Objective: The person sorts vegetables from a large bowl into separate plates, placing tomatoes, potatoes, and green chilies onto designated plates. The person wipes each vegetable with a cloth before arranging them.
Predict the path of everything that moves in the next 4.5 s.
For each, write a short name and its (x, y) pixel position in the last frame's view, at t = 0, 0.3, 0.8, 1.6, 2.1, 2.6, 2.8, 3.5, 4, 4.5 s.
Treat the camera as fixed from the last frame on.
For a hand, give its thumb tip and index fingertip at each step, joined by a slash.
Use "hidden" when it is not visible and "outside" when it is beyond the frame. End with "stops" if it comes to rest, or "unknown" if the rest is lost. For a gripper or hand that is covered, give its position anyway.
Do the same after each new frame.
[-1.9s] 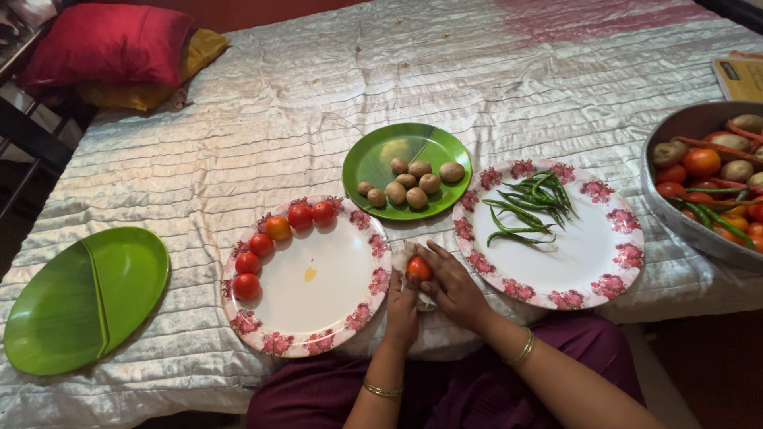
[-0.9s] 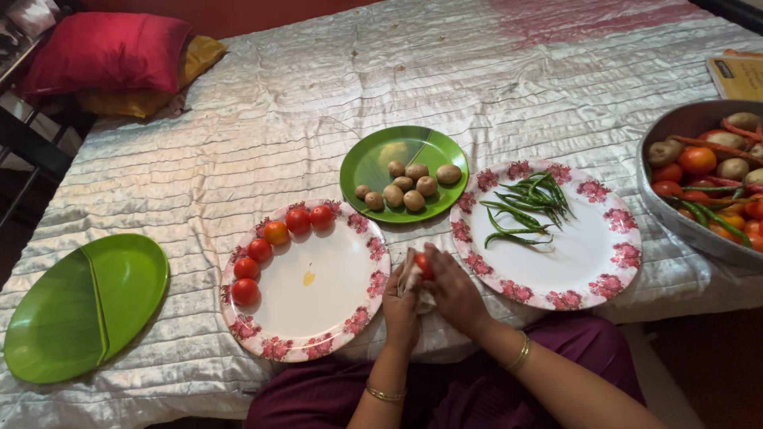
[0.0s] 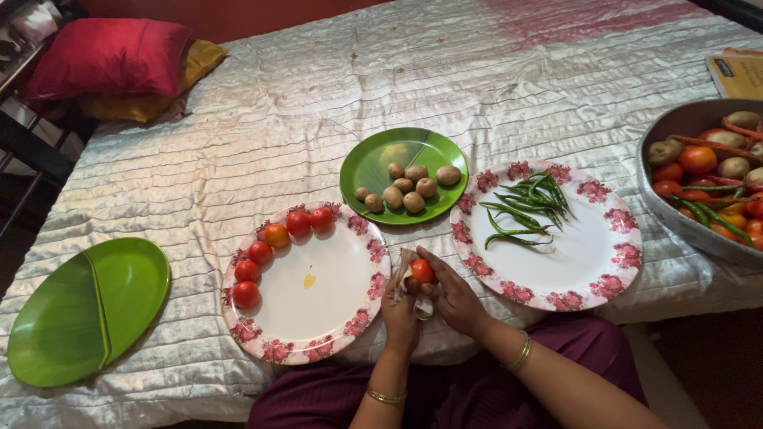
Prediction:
small red tomato: (421, 271) (413, 271) (430, 271) (435, 264) (380, 293) (346, 304) (343, 298) (350, 225) (350, 238) (350, 238)
small off-white wiping cloth: (412, 292) (408, 280) (415, 287) (416, 289) (437, 270) (426, 279) (426, 280) (425, 274) (427, 281) (428, 287)
left hand: (412, 281)/(409, 258) (409, 282)/(409, 265) (416, 280)/(417, 265) (416, 280)/(417, 272) (387, 288)/(393, 271) (411, 289)/(411, 268) (424, 288)/(419, 268) (414, 284)/(419, 264) (419, 284)/(426, 272) (422, 291)/(424, 274)
right hand: (424, 287)/(423, 249) (431, 293)/(417, 265) (427, 287)/(431, 250) (431, 280)/(439, 242) (374, 315)/(374, 277) (348, 316)/(339, 292) (345, 302)/(337, 284) (354, 246)/(346, 222) (377, 236)/(373, 213) (660, 184)/(722, 157)

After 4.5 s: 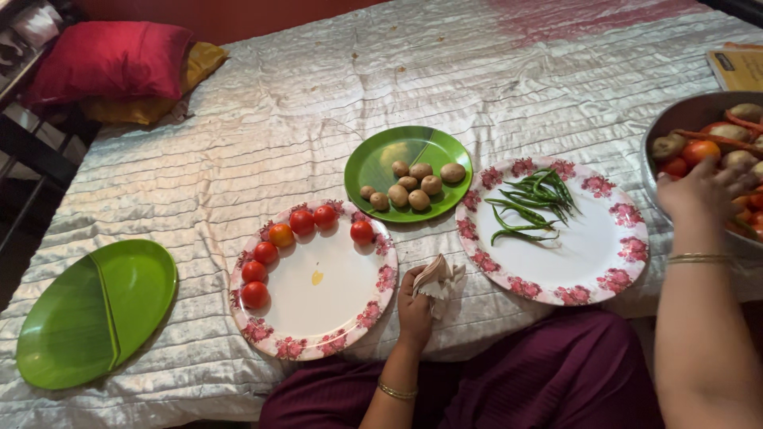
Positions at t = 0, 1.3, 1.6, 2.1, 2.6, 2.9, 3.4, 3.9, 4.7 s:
small off-white wiping cloth: (435, 282) (426, 275) (413, 271) (423, 277) (422, 281) (427, 283) (426, 280) (419, 271) (427, 277)
orange-red chili: hidden (451, 258) (437, 264) (415, 283) (429, 281) (448, 263) (428, 257) (430, 254) (416, 272)
left hand: (429, 287)/(431, 269) (413, 281)/(414, 258) (415, 282)/(412, 261) (423, 279)/(418, 269) (421, 279)/(418, 275) (424, 280)/(423, 277) (413, 278)/(423, 257) (421, 275)/(422, 260) (417, 276)/(411, 264)
right hand: (661, 175)/(721, 148) (465, 256)/(453, 235) (429, 293)/(407, 273) (437, 282)/(438, 274) (435, 281)/(440, 273) (467, 250)/(475, 246) (444, 279)/(443, 271) (427, 303)/(431, 282) (439, 302)/(447, 292)

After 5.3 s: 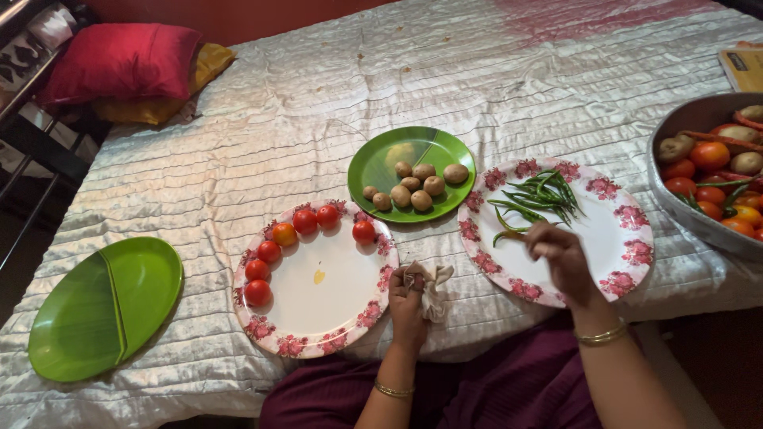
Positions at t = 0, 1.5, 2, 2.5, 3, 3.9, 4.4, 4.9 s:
orange-red chili: (520, 232) (571, 253) (590, 251) (597, 243) stops
dark green chili: hidden hidden hidden hidden hidden hidden (645, 180) (434, 277)
right hand: (528, 245)/(527, 251) (570, 255)/(574, 249) (596, 242)/(596, 238) (719, 197)/(742, 213) (697, 201)/(719, 204) (694, 204)/(703, 208) (661, 195)/(676, 187) (440, 286)/(445, 275)

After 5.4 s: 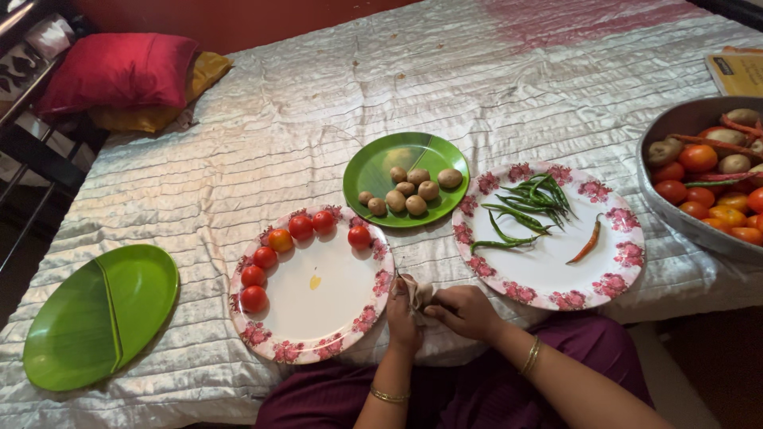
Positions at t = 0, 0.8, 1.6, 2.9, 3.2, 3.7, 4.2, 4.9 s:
small off-white wiping cloth: (418, 296) (441, 307) (426, 307) stops
dark green chili: (426, 304) (434, 298) (429, 271) (434, 286) stops
left hand: (397, 279)/(412, 284) (429, 287)/(429, 264) (404, 279)/(415, 268) (422, 282)/(427, 281) (417, 279)/(421, 281) (421, 281)/(422, 282) (409, 284)/(418, 280) (408, 284)/(419, 277)
right hand: (428, 311)/(439, 305) (441, 285)/(439, 281) (451, 270)/(450, 279) (452, 277)/(453, 296) (440, 290)/(441, 283) (440, 287)/(443, 294) (433, 293)/(437, 282) (437, 286)/(444, 286)

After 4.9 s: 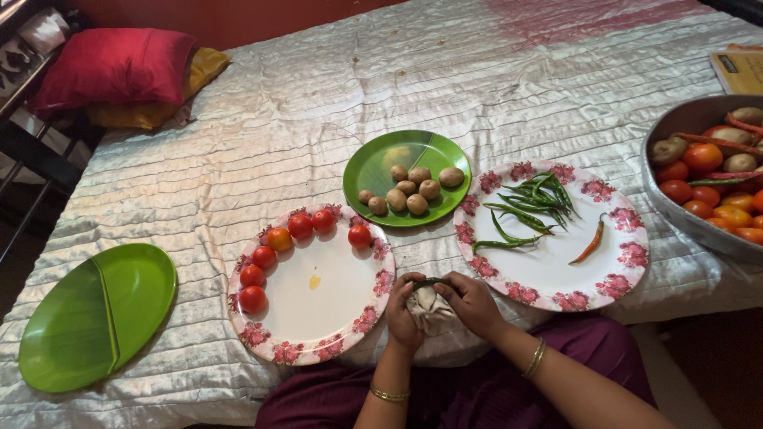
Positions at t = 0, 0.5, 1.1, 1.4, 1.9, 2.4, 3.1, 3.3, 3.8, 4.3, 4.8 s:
dark green chili: (432, 281) (431, 281) (429, 285) (423, 280) (422, 283) (424, 284) (442, 279) (444, 277) (449, 278) (445, 286) (435, 290)
left hand: (407, 284)/(419, 277) (412, 283)/(425, 277) (400, 280)/(409, 273) (402, 277)/(409, 276) (402, 276)/(413, 279) (401, 279)/(412, 269) (416, 279)/(432, 275) (419, 278)/(433, 275) (425, 282)/(436, 284) (434, 286)/(434, 293) (404, 289)/(426, 282)
right hand: (437, 287)/(444, 286) (441, 284)/(444, 279) (434, 296)/(433, 283) (442, 298)/(433, 286) (438, 299)/(435, 289) (440, 296)/(440, 288) (465, 273)/(465, 295) (461, 272)/(455, 277) (452, 282)/(458, 275) (454, 283)/(471, 293) (444, 296)/(456, 299)

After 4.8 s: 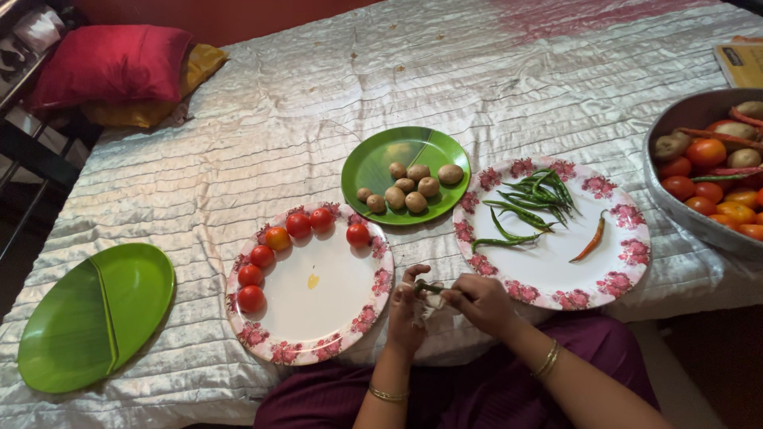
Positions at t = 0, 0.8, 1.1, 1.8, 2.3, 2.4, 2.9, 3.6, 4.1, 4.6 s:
small off-white wiping cloth: (427, 303) (445, 301) (444, 298) (419, 292) (428, 294) (420, 300) (428, 300) (423, 298) (420, 294) (417, 295)
dark green chili: (434, 288) (447, 286) (446, 286) (416, 271) (418, 270) (425, 288) (479, 229) (488, 243) (491, 227) (495, 211)
left hand: (403, 288)/(426, 280) (465, 313)/(444, 268) (458, 298)/(452, 278) (417, 286)/(410, 261) (427, 286)/(433, 279) (415, 281)/(421, 275) (426, 284)/(427, 275) (427, 285)/(428, 277) (422, 284)/(425, 276) (420, 283)/(421, 275)
right hand: (444, 295)/(456, 298) (459, 286)/(457, 303) (459, 282)/(456, 298) (437, 305)/(433, 289) (444, 297)/(439, 288) (444, 300)/(439, 291) (490, 248)/(492, 237) (508, 233)/(505, 227) (482, 241)/(491, 215) (502, 238)/(506, 221)

